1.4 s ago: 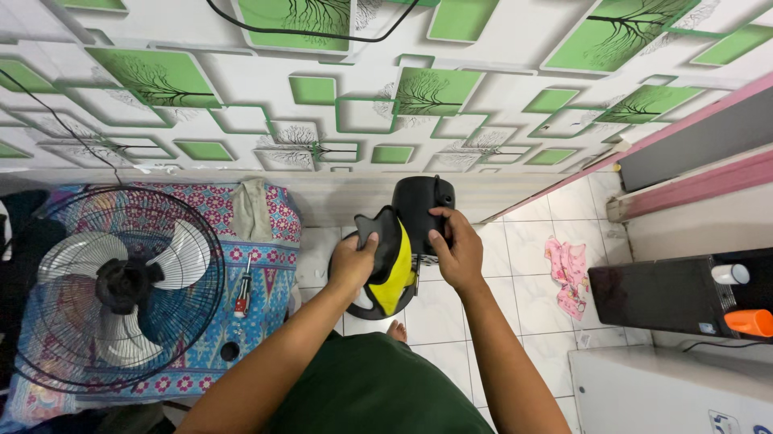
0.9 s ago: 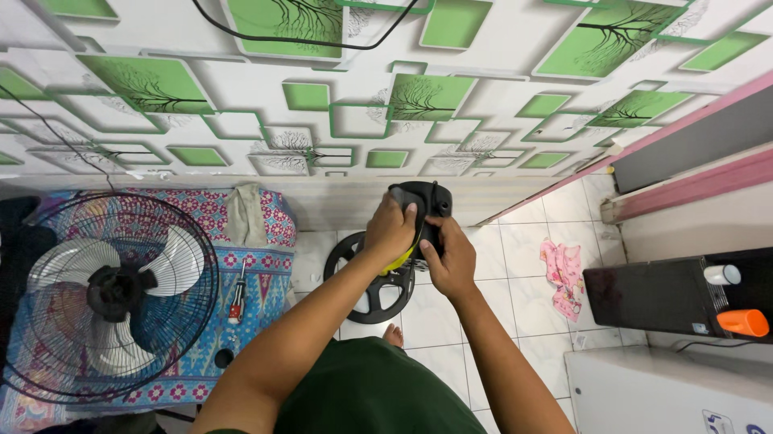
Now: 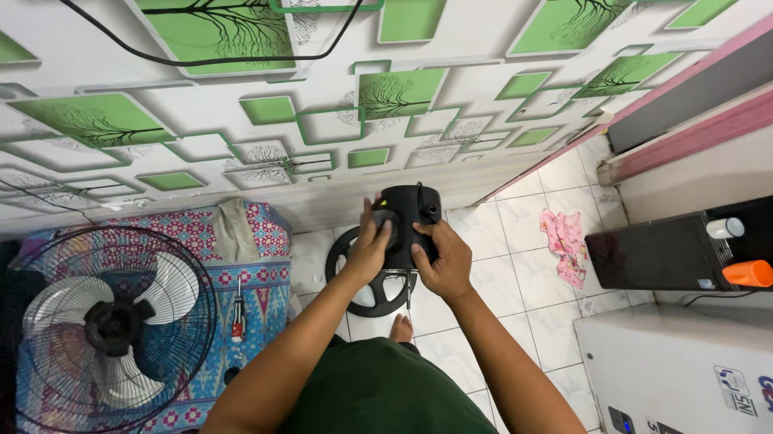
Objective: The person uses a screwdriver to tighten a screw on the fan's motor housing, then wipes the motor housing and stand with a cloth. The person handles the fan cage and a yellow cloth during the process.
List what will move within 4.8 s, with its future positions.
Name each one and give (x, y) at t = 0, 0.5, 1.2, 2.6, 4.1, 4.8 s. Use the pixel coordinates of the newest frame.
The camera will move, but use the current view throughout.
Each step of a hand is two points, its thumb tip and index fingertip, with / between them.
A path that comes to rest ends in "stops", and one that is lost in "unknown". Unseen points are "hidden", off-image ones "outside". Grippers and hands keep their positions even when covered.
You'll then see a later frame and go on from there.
yellow and black cloth: (384, 227) (381, 211) (360, 271) (417, 291) (412, 271) (399, 285)
left hand: (389, 221)/(375, 194) (384, 181)/(400, 190) (340, 248)/(363, 249) (347, 280)/(352, 281) (453, 223)/(430, 190) (451, 226)/(425, 195)
right hand: (416, 245)/(420, 231) (420, 245)/(420, 228) (419, 244)/(416, 226) (467, 282)/(461, 279) (407, 272)/(410, 271) (389, 279)/(387, 274)

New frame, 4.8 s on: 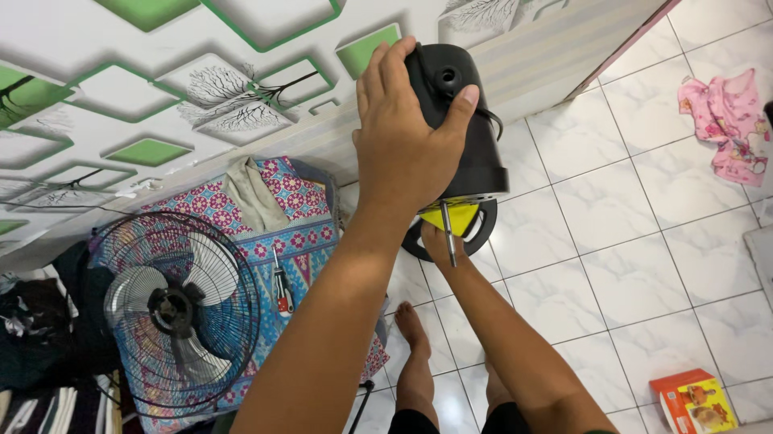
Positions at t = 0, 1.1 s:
left hand: (473, 94)/(410, 40) (467, 76)/(406, 22)

